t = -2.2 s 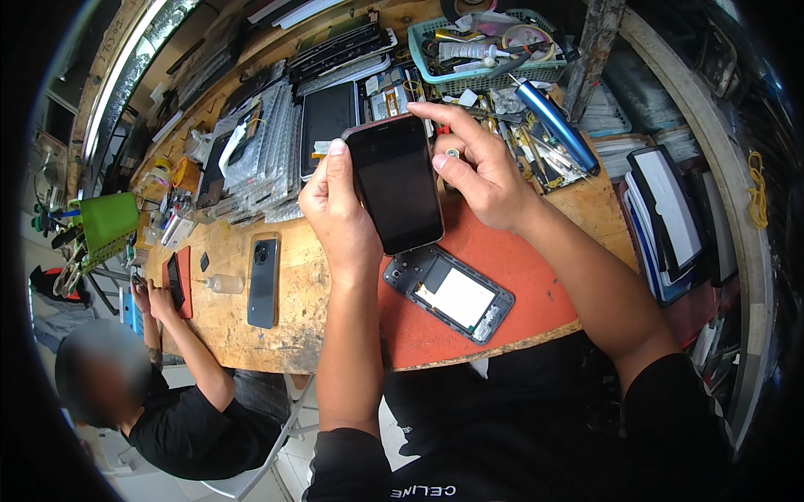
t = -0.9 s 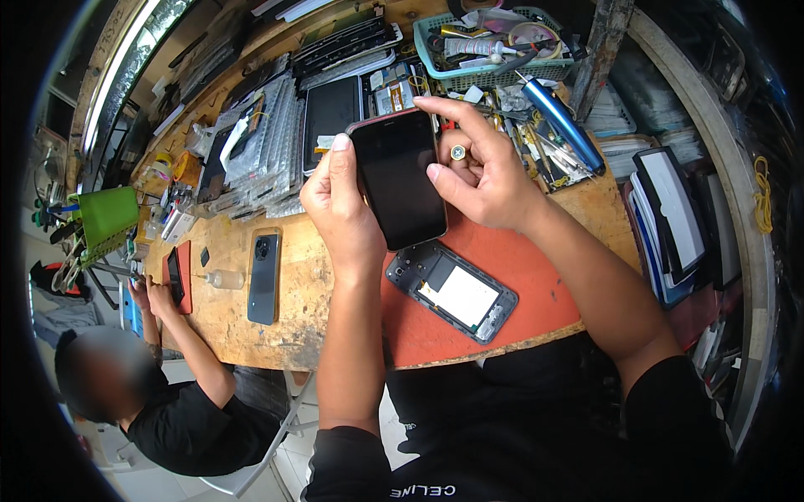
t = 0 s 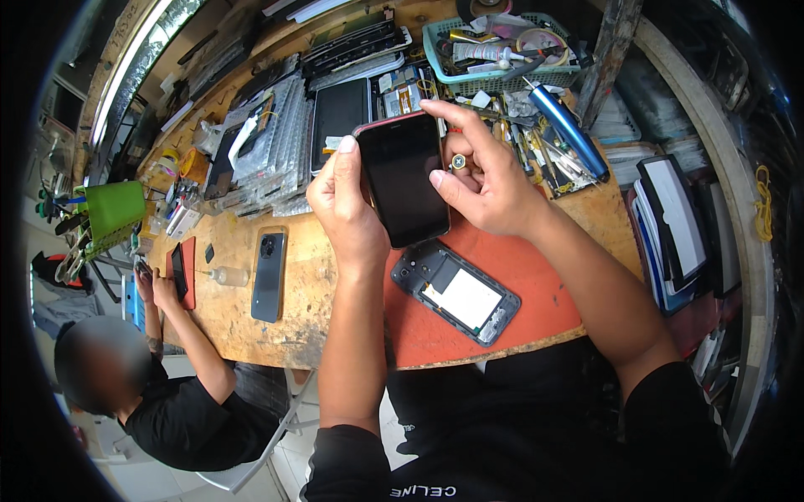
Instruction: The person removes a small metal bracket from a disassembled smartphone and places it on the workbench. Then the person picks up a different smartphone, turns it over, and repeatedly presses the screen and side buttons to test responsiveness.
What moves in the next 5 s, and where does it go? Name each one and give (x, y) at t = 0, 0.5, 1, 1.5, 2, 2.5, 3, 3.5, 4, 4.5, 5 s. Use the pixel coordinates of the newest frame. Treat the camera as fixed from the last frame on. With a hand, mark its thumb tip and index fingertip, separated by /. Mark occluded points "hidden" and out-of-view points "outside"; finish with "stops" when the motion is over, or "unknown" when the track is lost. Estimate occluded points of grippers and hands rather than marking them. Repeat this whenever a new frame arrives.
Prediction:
right hand: (441, 179)/(429, 104) (438, 174)/(426, 102) (445, 176)/(426, 103) (440, 175)/(426, 106) (446, 184)/(425, 105) (440, 179)/(424, 105) (442, 199)/(421, 104) (436, 195)/(422, 103) (439, 179)/(421, 101) (446, 190)/(422, 102) (439, 194)/(421, 103)

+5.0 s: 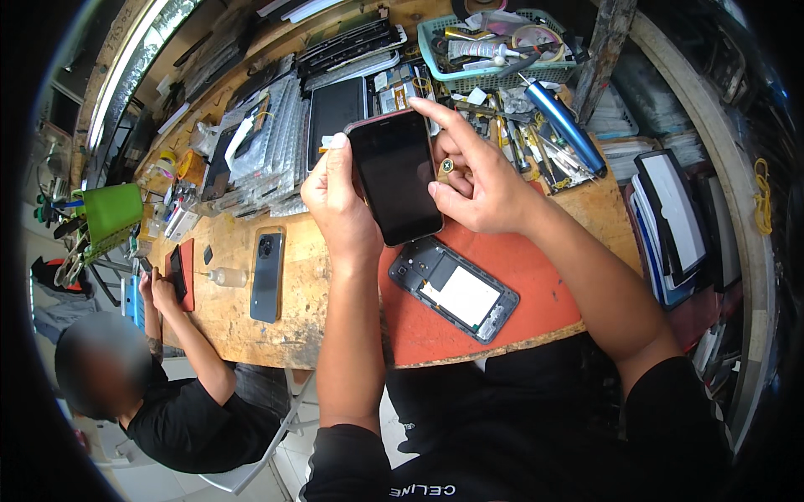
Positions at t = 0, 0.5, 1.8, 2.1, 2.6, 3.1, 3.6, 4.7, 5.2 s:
right hand: (435, 191)/(416, 100) (440, 178)/(419, 101) (434, 176)/(419, 103) (436, 179)/(420, 103) (433, 180)/(419, 103) (439, 177)/(417, 102) (442, 159)/(416, 102) (434, 184)/(420, 103) (435, 184)/(419, 104)

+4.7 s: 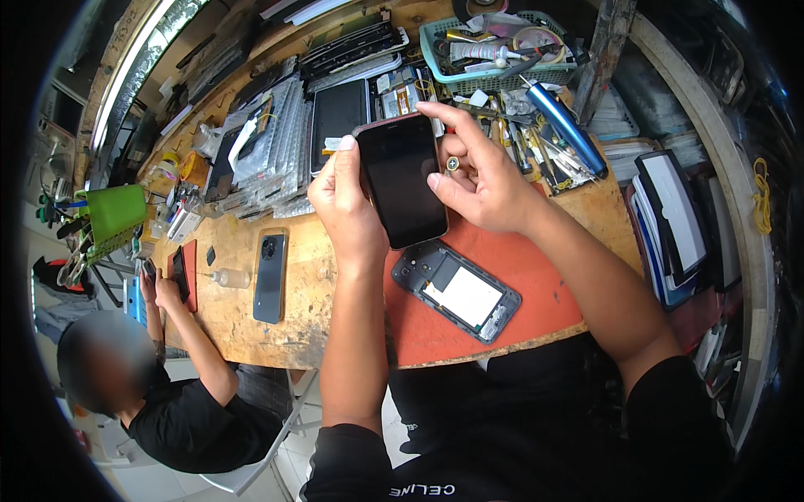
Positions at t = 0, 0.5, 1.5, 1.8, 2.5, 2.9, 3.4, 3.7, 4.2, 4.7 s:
right hand: (437, 185)/(422, 105) (437, 185)/(421, 106) (440, 172)/(422, 108) (446, 163)/(422, 105) (437, 172)/(423, 109) (438, 170)/(425, 108) (439, 170)/(424, 108) (440, 170)/(424, 109) (446, 169)/(423, 106) (438, 171)/(423, 107)

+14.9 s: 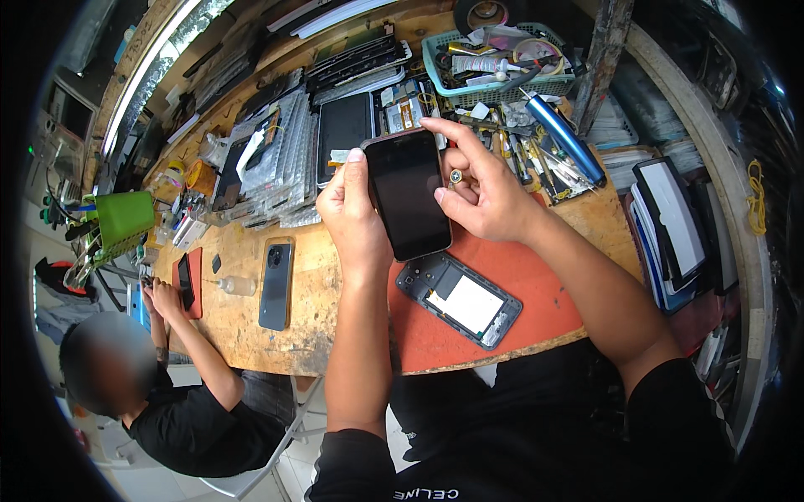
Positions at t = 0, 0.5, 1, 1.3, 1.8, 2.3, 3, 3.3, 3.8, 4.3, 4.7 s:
right hand: (444, 197)/(426, 120) (440, 192)/(425, 116) (444, 198)/(425, 119) (451, 200)/(425, 120) (444, 187)/(425, 122) (447, 183)/(424, 120) (441, 183)/(426, 123) (440, 182)/(426, 121) (441, 189)/(426, 122) (439, 205)/(425, 117) (430, 218)/(424, 116)

